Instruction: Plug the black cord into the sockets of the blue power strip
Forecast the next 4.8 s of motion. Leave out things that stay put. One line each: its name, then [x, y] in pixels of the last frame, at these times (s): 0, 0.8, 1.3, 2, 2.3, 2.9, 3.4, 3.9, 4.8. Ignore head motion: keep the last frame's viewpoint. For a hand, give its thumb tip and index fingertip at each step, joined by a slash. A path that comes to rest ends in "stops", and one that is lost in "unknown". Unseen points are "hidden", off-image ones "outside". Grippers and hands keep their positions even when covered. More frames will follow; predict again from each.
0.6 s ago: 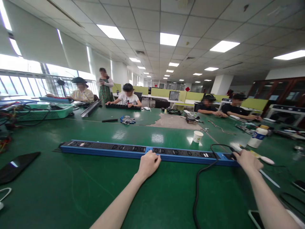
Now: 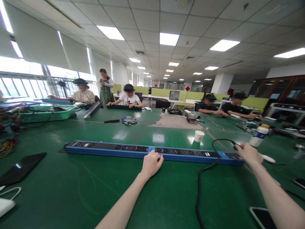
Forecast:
black power cord with plug: [206, 169] [190, 198] [132, 181] [132, 181] [132, 178] [138, 173] [143, 174] [132, 175] [128, 173]
left hand: [162, 155]/[160, 163] [168, 159]/[174, 150] [98, 137]/[93, 136] [97, 143]/[93, 143] [97, 143]/[94, 142] [95, 132]/[95, 132] [99, 146]/[105, 143] [104, 138]/[104, 136] [106, 139]/[105, 134]
right hand: [236, 143]/[240, 148] [172, 156]/[171, 151] [199, 159]/[197, 152] [199, 157]/[197, 152] [200, 155]/[197, 152] stops

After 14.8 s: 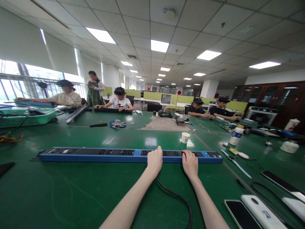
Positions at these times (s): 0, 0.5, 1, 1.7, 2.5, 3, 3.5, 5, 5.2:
black power cord with plug: [180, 197] [175, 191] [168, 186] [157, 186] [162, 177] [161, 179] [160, 178] [175, 194] [181, 190]
left hand: [158, 154]/[159, 150] [159, 147]/[157, 143] [154, 146]/[155, 144] [160, 151]/[170, 150] [144, 152]/[146, 148] [144, 153]/[146, 149] stops

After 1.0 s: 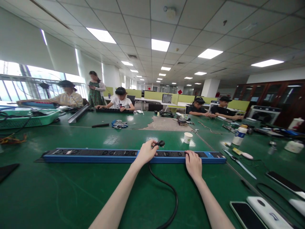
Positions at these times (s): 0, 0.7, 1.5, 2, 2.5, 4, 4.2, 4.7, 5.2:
black power cord with plug: [173, 188] [163, 189] [166, 178] [165, 180] [164, 179] [180, 196] [185, 192] [183, 194] [179, 198]
left hand: [158, 147]/[159, 145] [165, 152]/[174, 152] [147, 153]/[149, 149] [147, 154]/[149, 150] stops
right hand: [188, 155]/[185, 153] [173, 155]/[171, 159] [174, 146]/[172, 149] [170, 146]/[171, 151] [169, 147]/[171, 151] [200, 146]/[199, 148] [195, 150]/[193, 148] [191, 153]/[188, 149] [190, 155]/[189, 155]

